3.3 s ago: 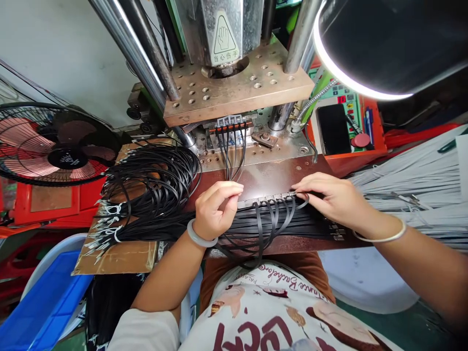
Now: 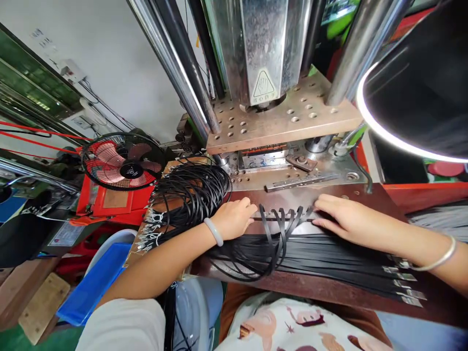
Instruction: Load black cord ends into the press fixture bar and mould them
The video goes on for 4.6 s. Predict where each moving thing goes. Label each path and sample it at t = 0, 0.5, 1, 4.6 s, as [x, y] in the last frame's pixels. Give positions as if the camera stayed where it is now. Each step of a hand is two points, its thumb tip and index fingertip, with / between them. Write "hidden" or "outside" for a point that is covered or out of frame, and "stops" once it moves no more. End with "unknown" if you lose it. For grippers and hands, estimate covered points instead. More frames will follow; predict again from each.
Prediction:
bunch of black cords: [276, 240] [245, 182] [262, 181] [262, 181]
left hand: [254, 220]/[254, 212] [242, 145]/[247, 136] [252, 210]/[241, 207] [251, 316]/[268, 309]
right hand: [309, 217]/[314, 217] [284, 131]/[275, 136] [285, 147]/[274, 141] [349, 306]/[335, 300]

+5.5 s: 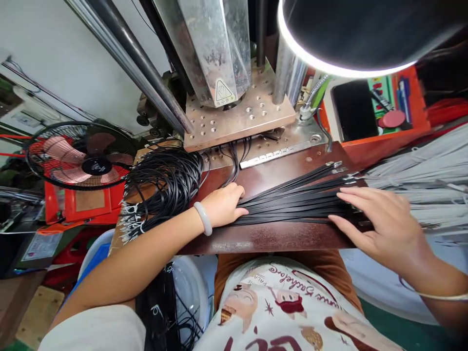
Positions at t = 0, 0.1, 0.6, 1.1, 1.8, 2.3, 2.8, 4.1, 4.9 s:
slotted metal fixture bar: [269, 156] [269, 156] [269, 156] [269, 156] [269, 156] [269, 156] hidden [274, 189] [273, 190]
bunch of black cords: [289, 183] [289, 183] [290, 179] [287, 172] [303, 160] [302, 164] [267, 197] [274, 212] [276, 214]
left hand: [245, 206]/[241, 198] [243, 203]/[236, 207] [247, 200]/[245, 199] [260, 208]/[247, 202] [291, 185]/[277, 185] [293, 184]/[285, 186] [281, 169]/[287, 167] [268, 187]/[275, 188] [250, 185]/[261, 182]
right hand: [334, 213]/[339, 195] [337, 213]/[344, 197] [338, 212]/[345, 200] [337, 214]/[341, 201] [341, 216]/[343, 205] [325, 167]/[309, 142] [272, 164]/[262, 160] [287, 189]/[279, 189] [296, 188]/[288, 191]

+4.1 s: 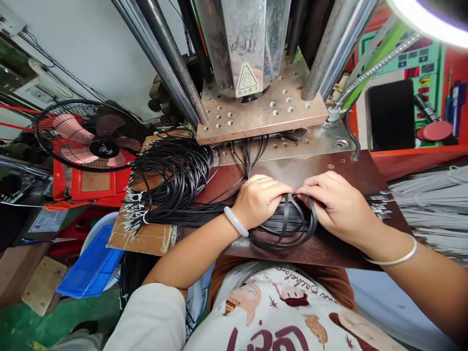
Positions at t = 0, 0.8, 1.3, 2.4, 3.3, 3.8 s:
left hand: [283, 191]/[290, 194] [264, 187]/[275, 186] [274, 195]/[284, 198] [262, 193]/[271, 196] [234, 180]/[231, 167] [237, 182]/[239, 171]
right hand: [304, 196]/[294, 195] [315, 196]/[305, 198] [310, 200]/[302, 201] [309, 199]/[304, 195] [378, 193]/[377, 204] [370, 199]/[375, 204]

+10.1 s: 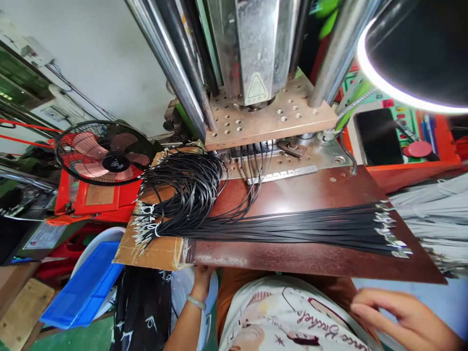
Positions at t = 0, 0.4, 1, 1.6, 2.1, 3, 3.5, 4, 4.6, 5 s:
slotted metal fixture bar: [282, 175] [282, 175] [282, 175] [282, 175] [282, 175] [282, 175] [282, 175] [282, 175] [302, 180] [296, 188]
bunch of black cords: hidden hidden hidden [323, 209] [339, 199] [329, 195] [325, 202] [326, 191] [298, 202] [261, 187]
left hand: [219, 263]/[216, 265] [210, 245]/[214, 243] [244, 300]/[262, 293] [282, 231]/[272, 221] [327, 226]/[301, 220] [301, 218]/[304, 212] [297, 230]/[285, 222] [301, 219]/[288, 216] [298, 187]/[299, 181] [294, 167]/[296, 165]

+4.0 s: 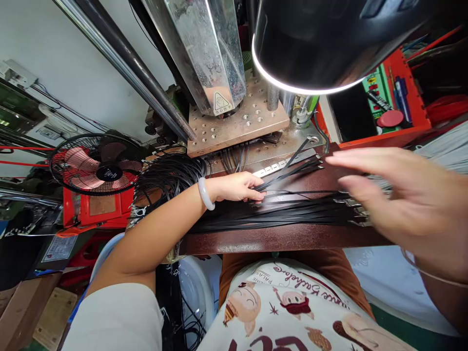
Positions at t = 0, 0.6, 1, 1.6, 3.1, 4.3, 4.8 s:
slotted metal fixture bar: [282, 164] [277, 166] [275, 174] [267, 196] [276, 197] [278, 193] [266, 195]
bunch of black cords: [289, 174] [266, 187] [231, 178] [261, 194] [288, 215] [289, 218] [291, 220]
left hand: [269, 203]/[259, 201] [263, 173]/[268, 167] [257, 155]/[262, 152] [258, 167]/[263, 165] [271, 196]/[277, 198] [262, 196]/[263, 185] [231, 179]/[235, 178]
right hand: [314, 190]/[305, 164] [306, 171]/[293, 167] [276, 177]/[272, 173] [266, 177]/[266, 182] [298, 190]/[293, 192] [309, 189]/[300, 191] [298, 181]/[285, 178]

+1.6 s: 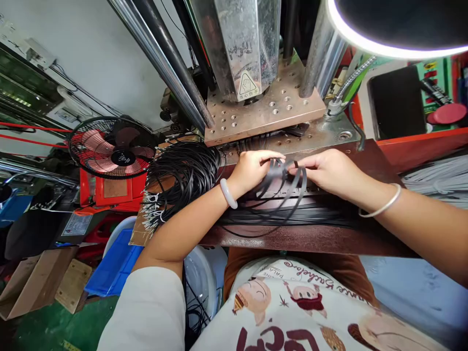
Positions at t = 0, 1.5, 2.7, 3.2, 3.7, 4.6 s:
slotted metal fixture bar: [287, 193] [300, 194] [305, 191] [294, 191] [294, 191] [281, 196]
bunch of black cords: [282, 190] [310, 215] [312, 219] [314, 221] [319, 219] [293, 220]
left hand: [281, 161]/[286, 159] [293, 193]/[298, 195] [284, 192]/[285, 181] [250, 172]/[253, 171] [269, 183]/[269, 185] [276, 193]/[277, 195]
right hand: [288, 173]/[286, 178] [326, 189]/[320, 190] [339, 189]/[328, 191] [328, 179]/[312, 175] [338, 155]/[333, 153] [289, 189]/[291, 192]

